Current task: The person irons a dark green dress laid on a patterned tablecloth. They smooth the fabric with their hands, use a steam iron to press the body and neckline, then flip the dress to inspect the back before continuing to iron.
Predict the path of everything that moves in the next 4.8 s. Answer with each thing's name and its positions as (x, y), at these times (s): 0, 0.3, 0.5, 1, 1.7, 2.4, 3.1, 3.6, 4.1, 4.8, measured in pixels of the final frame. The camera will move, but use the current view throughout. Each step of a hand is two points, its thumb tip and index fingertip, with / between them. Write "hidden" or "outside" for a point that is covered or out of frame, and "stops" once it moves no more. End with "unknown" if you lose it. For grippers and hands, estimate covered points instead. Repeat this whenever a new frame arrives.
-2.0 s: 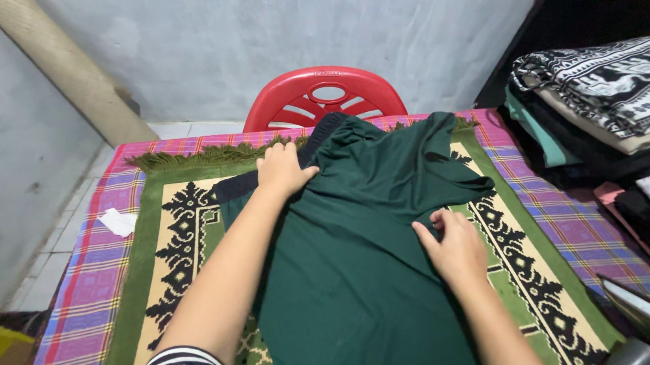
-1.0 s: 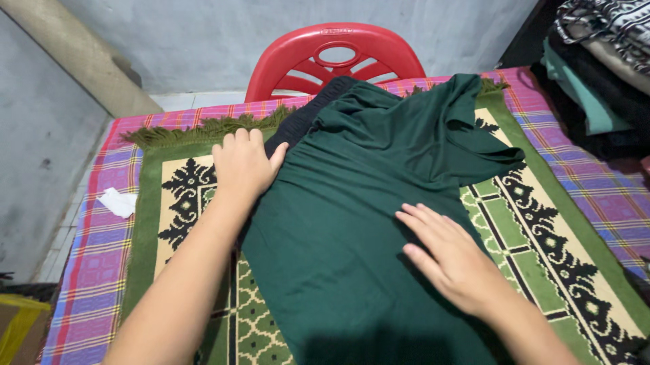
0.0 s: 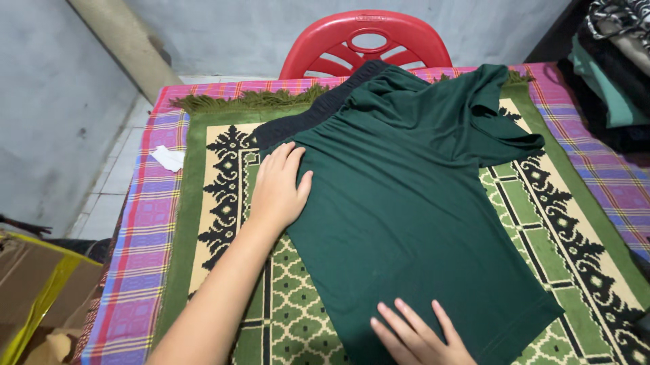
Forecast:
dark green garment with black waistband: (398, 193) (397, 200) (394, 198) (394, 198) (392, 203) (390, 201) (390, 204) (388, 208) (389, 208) (394, 204)
left hand: (310, 174)/(300, 148) (308, 188)/(297, 161) (309, 200)/(297, 171) (303, 198)/(287, 173) (295, 204)/(289, 189) stops

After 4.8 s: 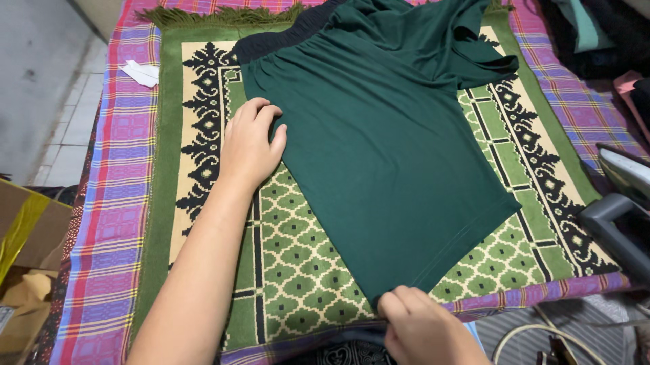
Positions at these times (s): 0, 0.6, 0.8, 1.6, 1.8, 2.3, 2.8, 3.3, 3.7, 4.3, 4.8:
steam iron with grey handle: (624, 207) (624, 207) (624, 207) (624, 207) (624, 207) (624, 207) (624, 207) (624, 207) outside (522, 195) (469, 148)
left hand: (282, 128)/(277, 115) (328, 203)/(329, 194) (333, 207)/(334, 199) (345, 187)/(344, 186) (399, 208)/(396, 208) (419, 218)/(417, 219) (375, 159)/(375, 156) (34, 161)/(40, 175) (81, 186)/(80, 205) (76, 146)/(71, 155) (337, 156)/(321, 125)
right hand: (392, 330)/(391, 315) (377, 311)/(381, 271) (353, 322)/(359, 258) (351, 314)/(359, 267) (350, 312)/(358, 266) (350, 313)/(358, 269) (359, 316)/(364, 273) (587, 261)/(618, 255) (602, 227)/(634, 236) (510, 160)/(535, 159) (455, 112)/(495, 126)

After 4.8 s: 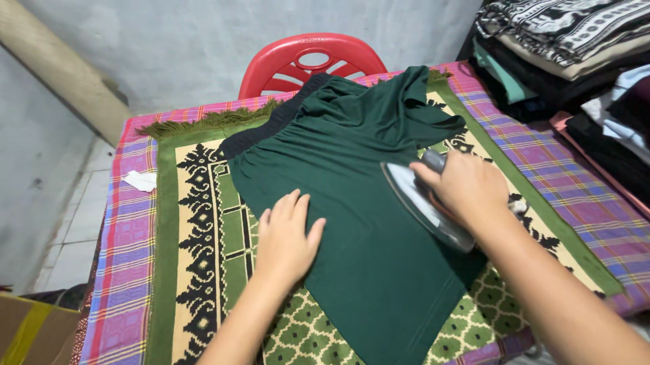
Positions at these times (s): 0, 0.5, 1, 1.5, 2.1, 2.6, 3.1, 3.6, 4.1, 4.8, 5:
steam iron with grey handle: (429, 200) (427, 201) (407, 201) (412, 227) (420, 186) (436, 220) (436, 186) (435, 229) (432, 207) (426, 230) (412, 225)
right hand: (413, 168)/(451, 174) (418, 180)/(457, 183) (411, 179)/(450, 181) (420, 205)/(461, 205) (416, 157)/(458, 158) (438, 194)/(484, 202) (423, 154)/(465, 156) (432, 220)/(474, 228) (407, 176)/(448, 182) (404, 211)/(449, 217) (389, 197)/(429, 201)

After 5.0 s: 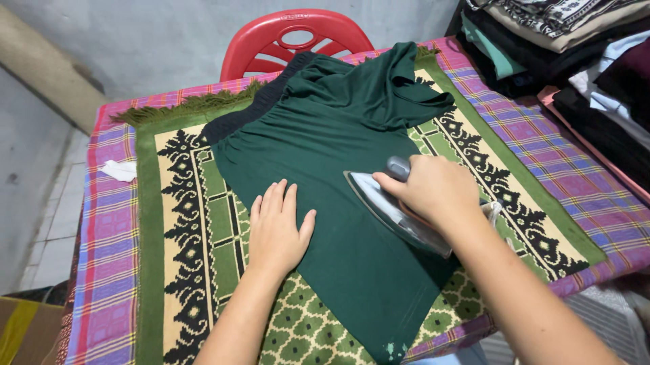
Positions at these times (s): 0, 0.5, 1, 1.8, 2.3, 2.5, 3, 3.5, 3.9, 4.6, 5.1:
steam iron with grey handle: (398, 208) (433, 270) (396, 208) (414, 204) (449, 224) (457, 224) (432, 174) (441, 233) (408, 184) (400, 230) (388, 202)
left hand: (311, 213)/(290, 184) (312, 211)/(291, 183) (311, 212)/(290, 184) (310, 211)/(291, 183) (347, 222)/(325, 186) (408, 227)/(383, 185) (411, 209)/(384, 173) (361, 246)/(333, 203) (357, 240)/(331, 201) (259, 208)/(240, 227) (261, 217)/(251, 230)
right hand: (376, 180)/(417, 183) (417, 248)/(460, 248) (375, 179)/(417, 182) (397, 176)/(440, 180) (428, 196)/(470, 202) (441, 195)/(485, 205) (412, 141)/(452, 147) (421, 203)/(463, 210) (391, 154)/(428, 161) (382, 203)/(420, 201) (369, 176)/(410, 176)

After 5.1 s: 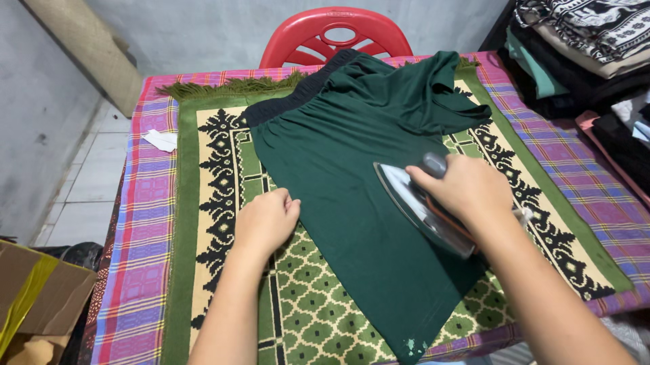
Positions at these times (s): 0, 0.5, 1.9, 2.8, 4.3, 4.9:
steam iron with grey handle: (425, 203) (432, 216) (390, 212) (379, 286) (415, 283) (426, 246)
left hand: (296, 202)/(284, 213) (320, 233)/(314, 225) (336, 279)/(337, 277) (329, 214)/(320, 191) (326, 216)/(316, 188) outside/(391, 356)
right hand: (410, 174)/(448, 179) (418, 185)/(456, 191) (366, 188)/(404, 186) (370, 311)/(397, 276) (414, 307)/(427, 272) (409, 250)/(437, 223)

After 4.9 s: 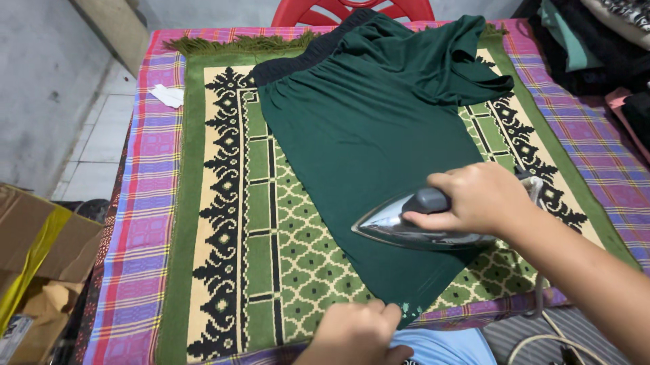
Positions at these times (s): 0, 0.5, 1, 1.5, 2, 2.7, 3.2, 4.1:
steam iron with grey handle: (427, 218) (424, 218) (385, 246) (438, 209) (387, 246) (417, 250) (452, 226) (471, 230)
left hand: (405, 348)/(383, 322) (404, 347)/(391, 345) (411, 346)/(391, 347) (411, 345)/(392, 347) (413, 350)/(393, 349) (409, 345)/(392, 347) (410, 348)/(392, 348) (379, 192)/(361, 156)
right hand: (409, 221)/(441, 197) (406, 220)/(437, 196) (365, 255)/(399, 224) (417, 220)/(444, 190) (368, 263)/(401, 228) (408, 272)/(427, 236) (442, 244)/(453, 213) (452, 244)/(476, 215)

